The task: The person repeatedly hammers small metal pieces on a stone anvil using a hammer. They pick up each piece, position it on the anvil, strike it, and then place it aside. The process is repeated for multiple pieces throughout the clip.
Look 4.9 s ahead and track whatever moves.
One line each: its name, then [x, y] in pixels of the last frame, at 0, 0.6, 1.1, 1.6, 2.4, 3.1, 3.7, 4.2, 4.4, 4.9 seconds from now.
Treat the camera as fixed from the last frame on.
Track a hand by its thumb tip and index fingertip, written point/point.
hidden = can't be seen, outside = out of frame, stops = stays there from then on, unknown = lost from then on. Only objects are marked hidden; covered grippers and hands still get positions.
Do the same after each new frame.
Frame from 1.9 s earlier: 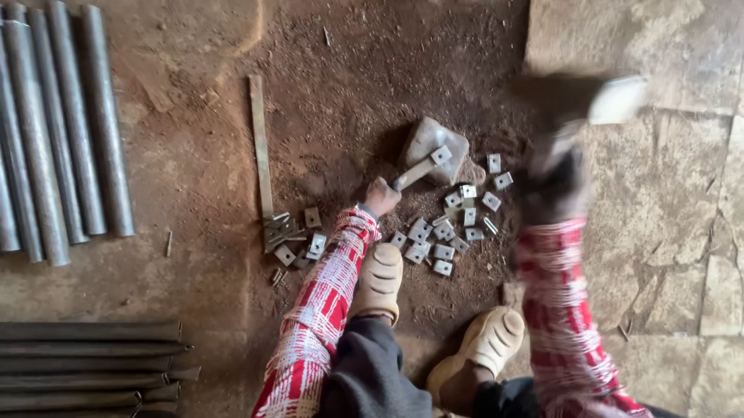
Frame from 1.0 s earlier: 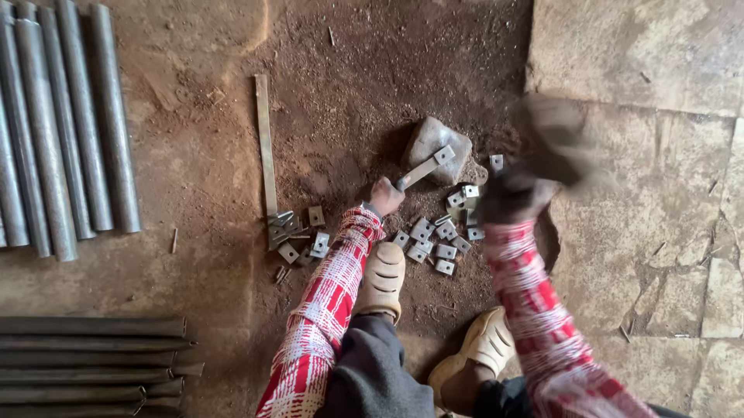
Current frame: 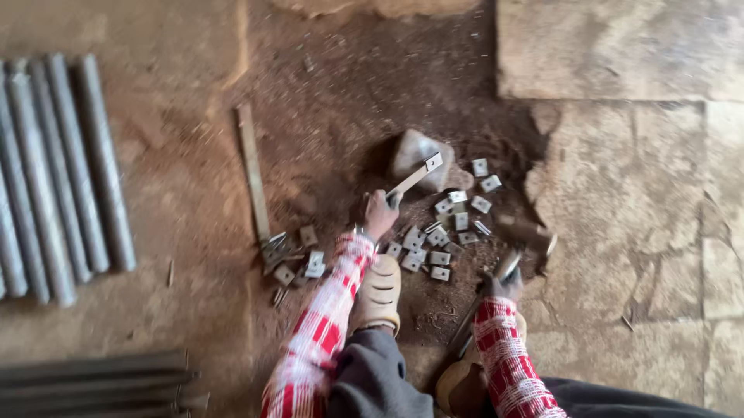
sledge hammer: [511, 258] [503, 275] [503, 275] [503, 275] [503, 275] [503, 275] [503, 275] [511, 280] [517, 275] [648, 167]
short flat metal bar: [412, 180] [426, 177] [438, 192] [449, 201] [343, 182] [399, 201] [398, 189] stops
small folded metal clip with hole: [434, 161] [443, 197] stops
small folded metal clip with hole: hidden hidden hidden hidden hidden [433, 178] [421, 175] [423, 169] stops
left hand: [396, 191]/[382, 194] [408, 191]/[401, 183] [424, 199]/[412, 196] [428, 215]/[417, 211] [319, 214]/[314, 228] [376, 216]/[367, 235] [382, 193]/[356, 200] [383, 198]/[367, 210] [385, 199]/[370, 210] [389, 204]/[370, 208]
right hand: [481, 271]/[500, 263] [459, 253]/[474, 242] [438, 251]/[447, 245] [389, 262]/[398, 243] [310, 255]/[305, 244] [433, 181]/[427, 171] [434, 176]/[426, 159] [511, 276]/[524, 268] [499, 265]/[513, 255] [540, 183]/[524, 182]

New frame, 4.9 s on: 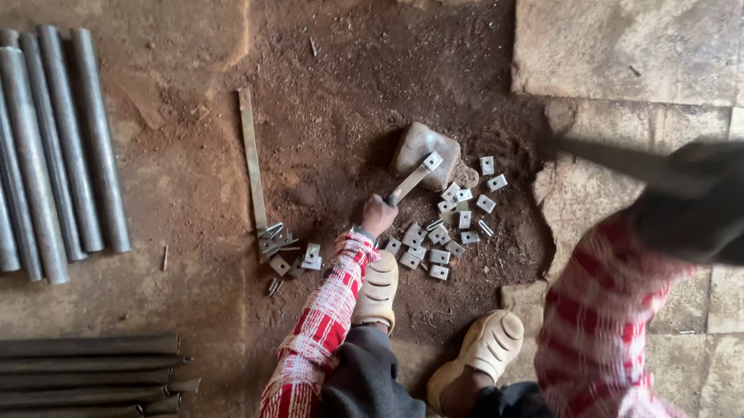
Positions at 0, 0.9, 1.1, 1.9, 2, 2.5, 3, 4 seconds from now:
sledge hammer: [674, 174] [511, 164] [503, 145] [531, 145] [487, 167] [538, 277] [520, 279] [520, 279]
short flat metal bar: [410, 181] [417, 183] [419, 183] [418, 183] [416, 184] [451, 185] [398, 173] [314, 181]
small folded metal clip with hole: [432, 160] [437, 163] [438, 164] [437, 162] [435, 165] [491, 164] [486, 170] [477, 184]
left hand: [397, 194]/[378, 197] [404, 195]/[389, 201] [405, 192]/[389, 198] [404, 196]/[390, 201] [407, 202]/[390, 199] [424, 207]/[418, 195] [375, 197]/[365, 211] [295, 217]/[291, 230]
right hand: [557, 184]/[540, 182] [489, 163]/[498, 159] [485, 181]/[508, 160] [481, 165]/[508, 159] [458, 176]/[484, 165] [509, 277]/[539, 279] [426, 248]/[436, 237] [359, 251]/[363, 227]

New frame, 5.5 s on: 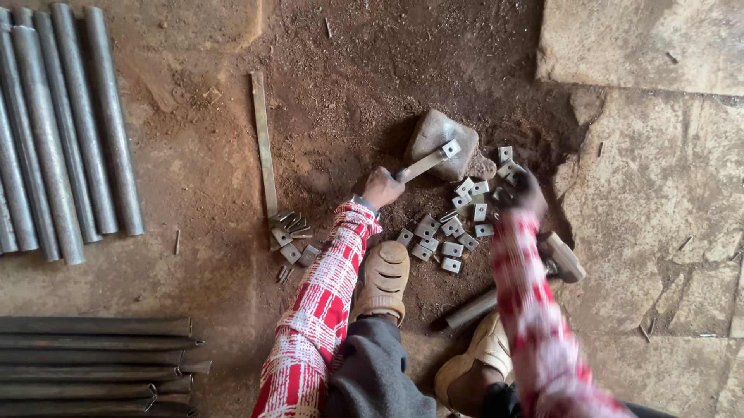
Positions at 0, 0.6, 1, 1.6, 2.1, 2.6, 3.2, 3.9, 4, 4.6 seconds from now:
sledge hammer: [549, 269] [552, 264] [692, 209] [580, 116] [490, 155] [501, 158] [474, 152] [527, 216] [545, 250] [538, 277]
short flat metal bar: [423, 164] [425, 165] [421, 169] [429, 169] [428, 172] [430, 170] [429, 167] [438, 173] [445, 168] [428, 160]
small folded metal clip with hole: [450, 149] [452, 148] [447, 149] [454, 150] [454, 154] [453, 149] [451, 148] [462, 152] [470, 148] [478, 174]
left hand: [405, 170]/[384, 180] [408, 175]/[388, 185] [404, 180]/[384, 187] [412, 179]/[398, 183] [413, 181]/[399, 192] [415, 184]/[400, 189] [416, 182]/[402, 185] [421, 181]/[411, 185] [426, 184]/[416, 183] [397, 185]/[385, 198]
right hand: [504, 176]/[503, 166] [533, 244]/[538, 237] [582, 172]/[571, 171] [531, 164]/[555, 134] [493, 174]/[511, 158] [477, 183]/[504, 154] [471, 189]/[491, 163] [492, 239]/[517, 224] [511, 261]/[532, 257] [448, 243]/[457, 229]

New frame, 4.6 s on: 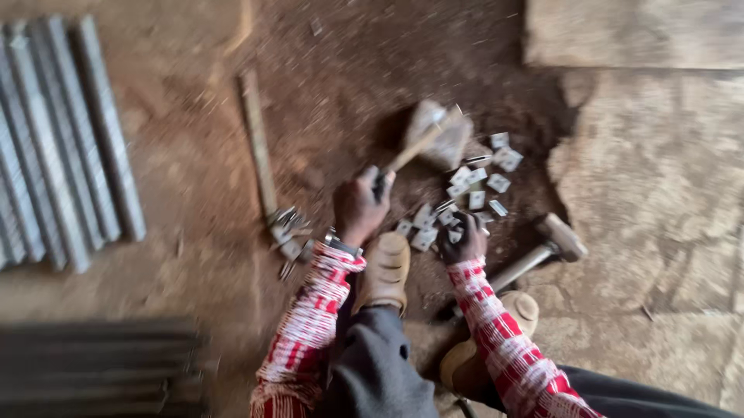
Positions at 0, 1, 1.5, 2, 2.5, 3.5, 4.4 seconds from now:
sledge hammer: [539, 254] [539, 254] [539, 254] [539, 254] [530, 251] [565, 143] [474, 115]
short flat metal bar: [418, 143] [348, 166] [386, 169] [403, 155] [410, 152] stops
small folded metal clip with hole: hidden [423, 148] [437, 145] [430, 140] [435, 135] [435, 137] [434, 131]
left hand: [390, 170]/[379, 183] [327, 199]/[323, 219] [369, 183]/[362, 202] [387, 161]/[372, 176] [392, 161]/[375, 176] [396, 170]/[381, 172] [401, 168]/[386, 174]
right hand: [446, 225]/[454, 211] [423, 159]/[422, 149] [432, 149]/[435, 132] [431, 139]/[419, 132] [515, 235]/[518, 230] [504, 143]/[510, 120] [467, 165]/[488, 138]

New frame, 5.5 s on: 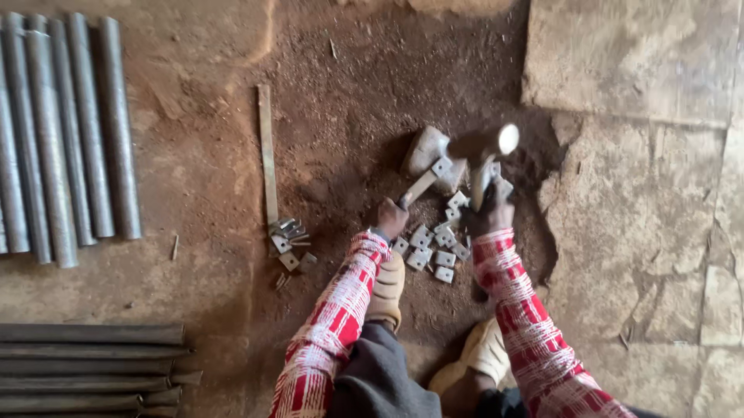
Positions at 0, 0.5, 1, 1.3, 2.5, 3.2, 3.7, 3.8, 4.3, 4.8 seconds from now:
sledge hammer: [484, 163] [491, 188] [530, 282] [477, 319] [477, 319] [477, 319] [477, 319] [519, 292] [535, 265] [638, 206]
short flat metal bar: [421, 185] [422, 184] [459, 187] [404, 167] [368, 203] [398, 190] [407, 186] [409, 185] [410, 190] [409, 193]
small folded metal clip with hole: [442, 166] [443, 166] [482, 183] [466, 193] stops
left hand: [407, 193]/[392, 198] [411, 194]/[397, 199] [438, 197]/[423, 201] [381, 199]/[371, 209] [345, 231]/[340, 247] [380, 196]/[366, 216] [387, 192]/[372, 208] [389, 191]/[371, 205] [390, 198]/[372, 206] [391, 205]/[379, 212]
right hand: [470, 205]/[497, 180] [472, 225]/[493, 209] [507, 275]/[543, 268] [423, 255]/[434, 243] [431, 175]/[427, 162] [431, 177]/[418, 167] [505, 255]/[531, 251] [494, 286]/[531, 289] [514, 270]/[522, 256] [488, 198]/[504, 176]

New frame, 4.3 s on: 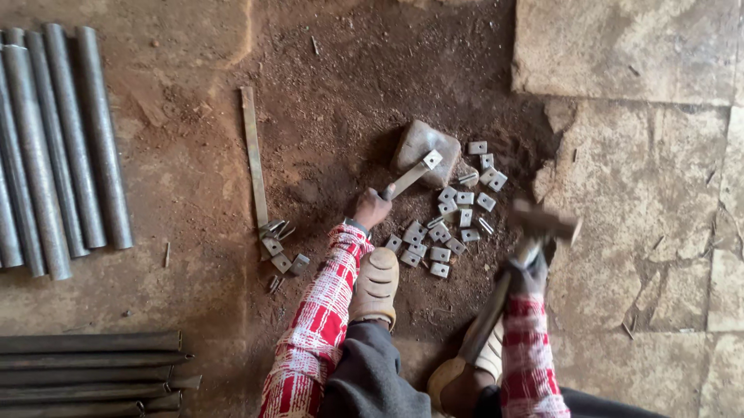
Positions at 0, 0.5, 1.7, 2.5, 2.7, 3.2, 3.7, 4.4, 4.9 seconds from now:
sledge hammer: [531, 244] [633, 180] [609, 132] [467, 165] [518, 222] [531, 271] [518, 275] stops
short flat metal bar: [409, 178] [408, 181] [413, 180] [414, 176] [417, 177] [450, 171] [233, 189] [283, 202] [378, 192]
small folded metal clip with hole: [432, 159] [430, 160] [432, 158] [432, 155] [436, 156] [489, 147] [477, 138] stops
small folded metal clip with hole: hidden hidden hidden hidden hidden hidden hidden [394, 189] [426, 165]
left hand: [389, 186]/[372, 196] [391, 193]/[379, 201] [397, 193]/[386, 203] [399, 193]/[392, 202] [404, 193]/[397, 199] [414, 191]/[407, 187] [233, 230]/[233, 247] [277, 242]/[273, 253] [359, 210]/[353, 229]
right hand: [513, 252]/[521, 237] [485, 181]/[501, 159] [504, 160]/[548, 137] [455, 199]/[474, 180] [485, 239]/[510, 229] [494, 256]/[528, 247] [316, 244]/[314, 232] [395, 193]/[396, 176] [427, 168]/[428, 152]

